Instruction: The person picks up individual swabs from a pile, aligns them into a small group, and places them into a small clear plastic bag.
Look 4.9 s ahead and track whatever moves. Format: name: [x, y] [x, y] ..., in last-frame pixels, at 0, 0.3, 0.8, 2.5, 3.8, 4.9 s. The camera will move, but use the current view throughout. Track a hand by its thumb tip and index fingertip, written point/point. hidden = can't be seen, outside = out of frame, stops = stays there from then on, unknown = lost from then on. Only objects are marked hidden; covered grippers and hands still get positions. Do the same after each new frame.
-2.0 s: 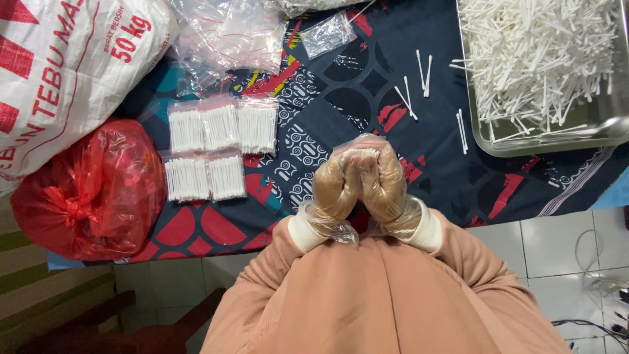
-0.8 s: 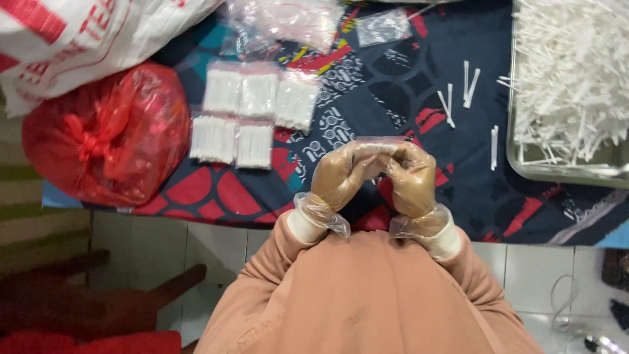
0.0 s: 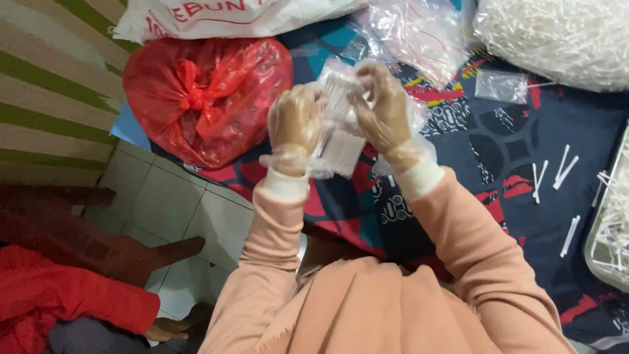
small clear zip bag filled with cotton swabs: [340, 92] [341, 86] [362, 60] stops
left hand: [320, 102]/[318, 96] [326, 94]/[318, 91] [326, 95]/[321, 87] [627, 235]/[627, 228] outside [627, 243]/outside
right hand: [353, 96]/[357, 73] [345, 88]/[357, 59] [377, 75]/[379, 58] outside outside outside

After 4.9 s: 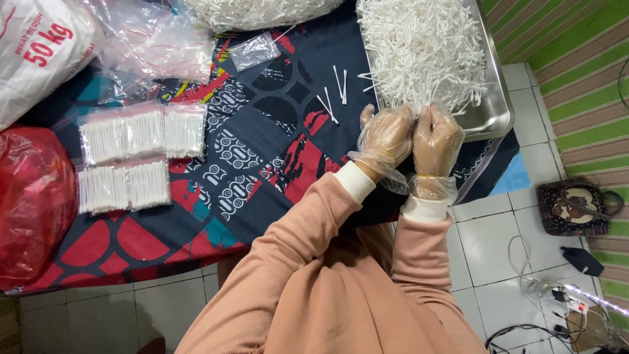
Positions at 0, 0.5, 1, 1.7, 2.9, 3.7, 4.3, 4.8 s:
bunch of white cotton swabs: [417, 103] [393, 96] [318, 97] [322, 103] stops
white cotton swab: hidden hidden hidden hidden [323, 126] [321, 174] stops
left hand: [407, 133]/[411, 120] [387, 124]/[388, 114] [328, 122]/[323, 125] [311, 127]/[303, 123] [324, 134]/[320, 138] [317, 156]/[307, 154] [315, 143]/[309, 126] [328, 146]/[323, 150]
right hand: [423, 106]/[423, 122] [401, 101]/[400, 100] [327, 109]/[333, 119] [333, 116]/[329, 115] [326, 114]/[334, 105] [320, 151]/[327, 153] [341, 147]/[338, 143] [349, 143]/[357, 131]

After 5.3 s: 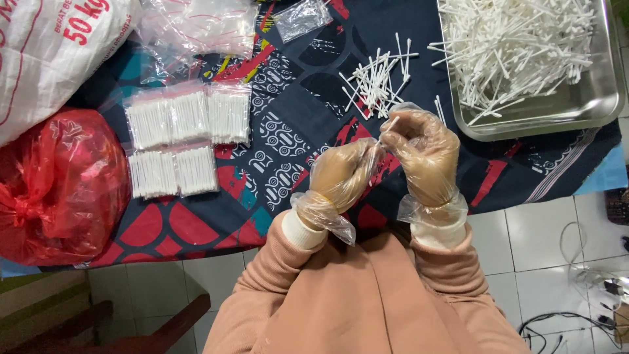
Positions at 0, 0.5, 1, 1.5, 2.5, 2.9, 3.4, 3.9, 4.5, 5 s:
white cotton swab: [387, 130] [367, 150] [370, 157] stops
white cotton swab: hidden hidden hidden hidden hidden [370, 94] [374, 135] [372, 151] stops
left hand: [378, 162]/[377, 156] [370, 140]/[353, 148] [358, 117]/[358, 106] [370, 116]/[364, 118] [343, 100]/[332, 97] [361, 116]/[349, 125] [371, 148]/[365, 148] [359, 104]/[353, 91] [348, 94]/[347, 90] [378, 98]/[369, 87]
right hand: [380, 135]/[394, 115] [368, 140]/[368, 130] [370, 114]/[372, 114] [390, 102]/[388, 107] [360, 107]/[357, 107] [362, 103]/[369, 83] [373, 119]/[375, 119] [367, 100]/[365, 93] [369, 98]/[377, 99] [390, 82]/[390, 78]

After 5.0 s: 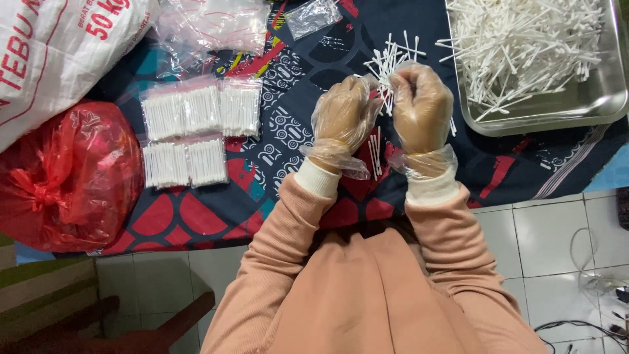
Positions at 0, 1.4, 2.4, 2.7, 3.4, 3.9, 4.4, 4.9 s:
white cotton swab: hidden [352, 99] [352, 99] [352, 99] [352, 99] [352, 99] [358, 108] [380, 130]
left hand: [384, 100]/[375, 89] [382, 127]/[383, 130] [383, 124]/[376, 114] [386, 121]/[380, 115] [373, 159]/[365, 165] [359, 121]/[354, 117] [339, 117]/[340, 112] [380, 141]/[374, 136]
right hand: [395, 84]/[396, 81] [391, 144]/[392, 138] [392, 126]/[399, 122] [396, 127]/[400, 130] [379, 172]/[382, 174] [382, 128]/[378, 123] [368, 119]/[367, 106] [381, 127]/[380, 127]

